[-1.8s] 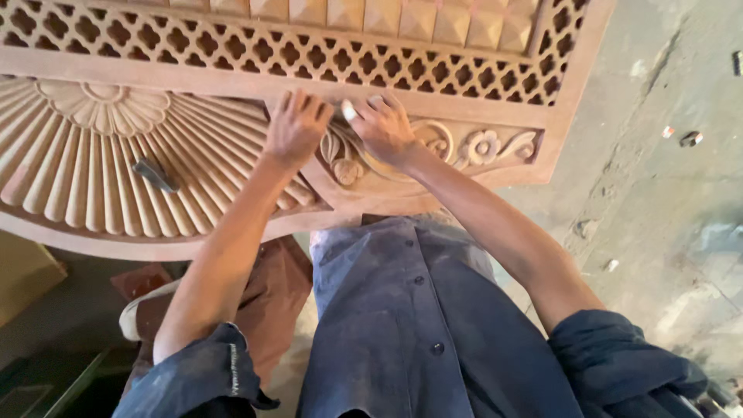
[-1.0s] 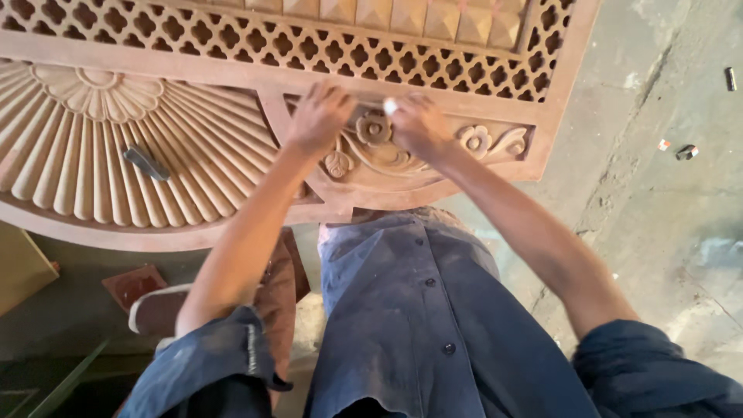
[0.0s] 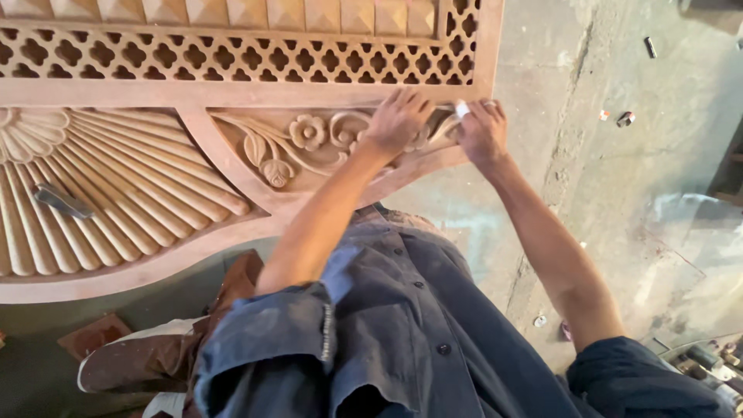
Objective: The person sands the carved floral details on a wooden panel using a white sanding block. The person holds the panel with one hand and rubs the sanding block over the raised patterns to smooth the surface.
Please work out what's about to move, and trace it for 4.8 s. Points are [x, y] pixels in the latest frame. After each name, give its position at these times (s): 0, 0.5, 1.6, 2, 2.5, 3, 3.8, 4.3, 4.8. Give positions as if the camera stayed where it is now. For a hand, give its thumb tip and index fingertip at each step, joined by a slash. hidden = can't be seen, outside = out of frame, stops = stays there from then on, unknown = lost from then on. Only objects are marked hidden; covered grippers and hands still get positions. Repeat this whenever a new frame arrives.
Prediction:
left hand: [421, 116]/[431, 103] [341, 104]/[348, 97] [380, 183]/[382, 150] [378, 185]/[384, 146] [387, 177]/[389, 143] [409, 190]/[412, 173] [390, 153]/[389, 131] [391, 146]/[378, 132] [391, 141]/[377, 146]
right hand: [461, 123]/[459, 104] [397, 127]/[385, 112] [425, 133]/[428, 118] [426, 129]/[431, 116] [440, 135]/[441, 117] [433, 133]/[433, 117] [428, 131]/[434, 115] [427, 132]/[432, 116] [424, 138]/[431, 120]

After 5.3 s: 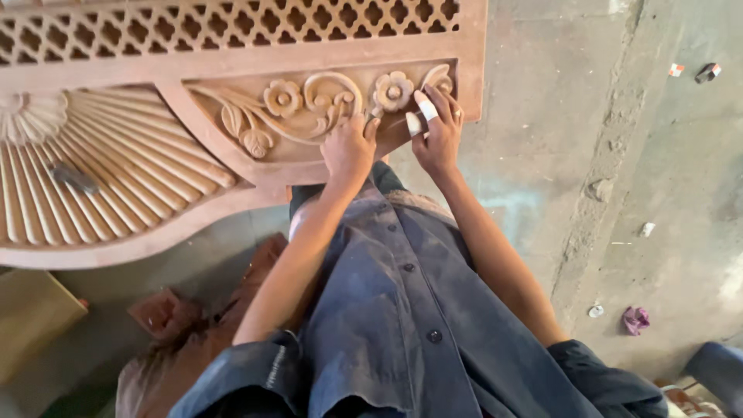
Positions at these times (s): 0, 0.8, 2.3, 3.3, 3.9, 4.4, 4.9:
folded dark grey sandpaper: [369, 118] hidden hidden [380, 62] hidden hidden hidden
left hand: [376, 116]/[361, 125] [353, 135]/[357, 129] [381, 108]/[366, 118] [391, 73]/[376, 86] [391, 86]/[379, 87] [407, 72]/[402, 70] [392, 79]/[375, 83]
right hand: [411, 115]/[416, 91] [409, 118]/[412, 91] [414, 127]/[413, 92] [426, 89]/[454, 56] [428, 85]/[457, 51] [429, 87]/[459, 53] [432, 82]/[464, 49]

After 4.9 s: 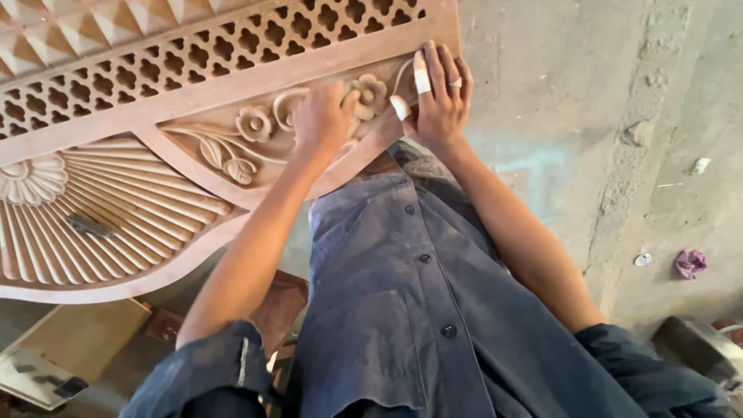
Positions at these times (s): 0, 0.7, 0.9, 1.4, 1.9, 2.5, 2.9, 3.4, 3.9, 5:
folded dark grey sandpaper: hidden hidden hidden hidden [288, 163] [294, 179] hidden hidden hidden [340, 85]
left hand: [356, 94]/[340, 100] [368, 109]/[357, 122] [370, 108]/[360, 109] [361, 92]/[356, 105] [297, 158]/[288, 167] [306, 177]/[314, 164] [285, 179]/[292, 180] [261, 181]/[265, 180] [242, 149]/[249, 143] [245, 150]/[252, 146]
right hand: [395, 93]/[421, 52] [392, 99]/[421, 59] [392, 97]/[420, 58] [394, 98]/[417, 60] [391, 93]/[412, 55] [336, 202]/[291, 175] [344, 113]/[313, 80] [302, 110]/[277, 78] [305, 109]/[287, 72] [343, 114]/[332, 96]

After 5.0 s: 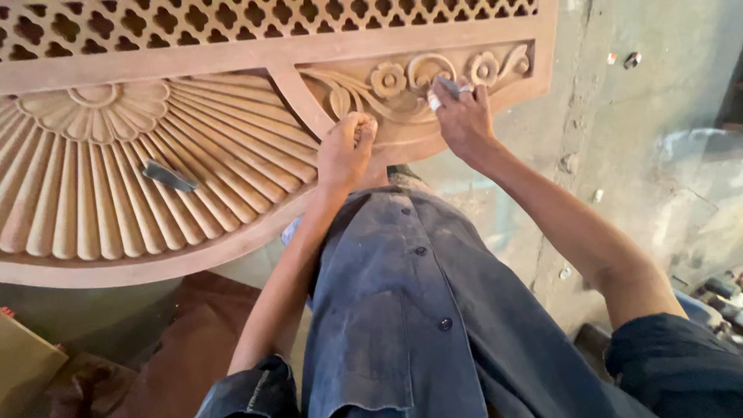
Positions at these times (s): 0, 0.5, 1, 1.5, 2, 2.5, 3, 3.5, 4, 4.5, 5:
folded dark grey sandpaper: [448, 87] [437, 92] [427, 88] [431, 88] [438, 89] [421, 97] [403, 104] hidden hidden hidden hidden
right hand: [443, 112]/[436, 95] [433, 117]/[417, 89] [433, 111]/[413, 99] [445, 113]/[430, 107] [446, 112]/[431, 101] [432, 130]/[423, 125] [431, 125]/[413, 105] [432, 104]/[427, 95] [426, 119]/[406, 97] [430, 85]/[432, 60] [422, 99]/[412, 77]

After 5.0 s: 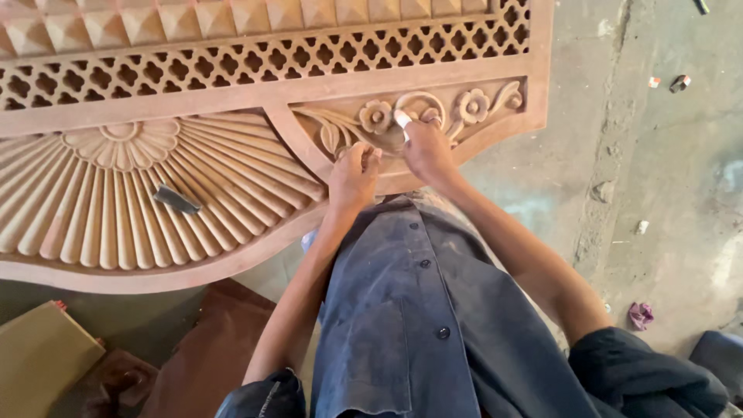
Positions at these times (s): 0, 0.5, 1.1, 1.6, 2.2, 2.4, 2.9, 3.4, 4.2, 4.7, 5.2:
folded dark grey sandpaper: hidden [401, 146] [404, 153] [398, 125] [396, 135] [396, 141] [406, 138] [390, 143] [382, 142] [405, 168] [373, 136]
left hand: [379, 152]/[371, 154] [378, 148]/[369, 133] [384, 147]/[382, 146] [329, 155]/[308, 151] [332, 149]/[305, 147] [333, 147]/[305, 145] [322, 175]/[300, 169] [486, 341]/[485, 320] [505, 397]/[511, 380] [497, 397]/[504, 377] outside/[526, 402]
right hand: [415, 131]/[406, 112] [403, 149]/[391, 133] [401, 157]/[392, 150] [383, 119]/[391, 111] [376, 136]/[386, 138] [379, 128]/[390, 135] [394, 123]/[399, 128] [377, 129]/[388, 130] [371, 126]/[380, 123] [395, 152]/[404, 149] [358, 118]/[368, 117]

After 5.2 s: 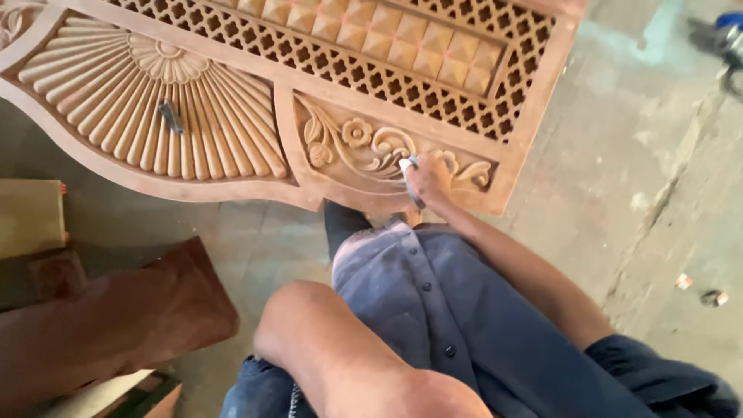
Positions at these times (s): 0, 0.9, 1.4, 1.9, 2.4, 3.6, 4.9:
folded dark grey sandpaper: [413, 185] [411, 197] [408, 213] [415, 193] [413, 202] [423, 217] [421, 173]
left hand: outside/[474, 402] outside/[473, 414] outside [514, 384]/[498, 399] [391, 195]/[392, 190] [408, 201]/[406, 197] [373, 175]/[362, 167]
right hand: [408, 164]/[415, 169] [404, 172]/[414, 179] [404, 197]/[410, 198] [398, 186]/[406, 184] [412, 188]/[419, 192] [424, 202]/[420, 190] [412, 157]/[413, 156]

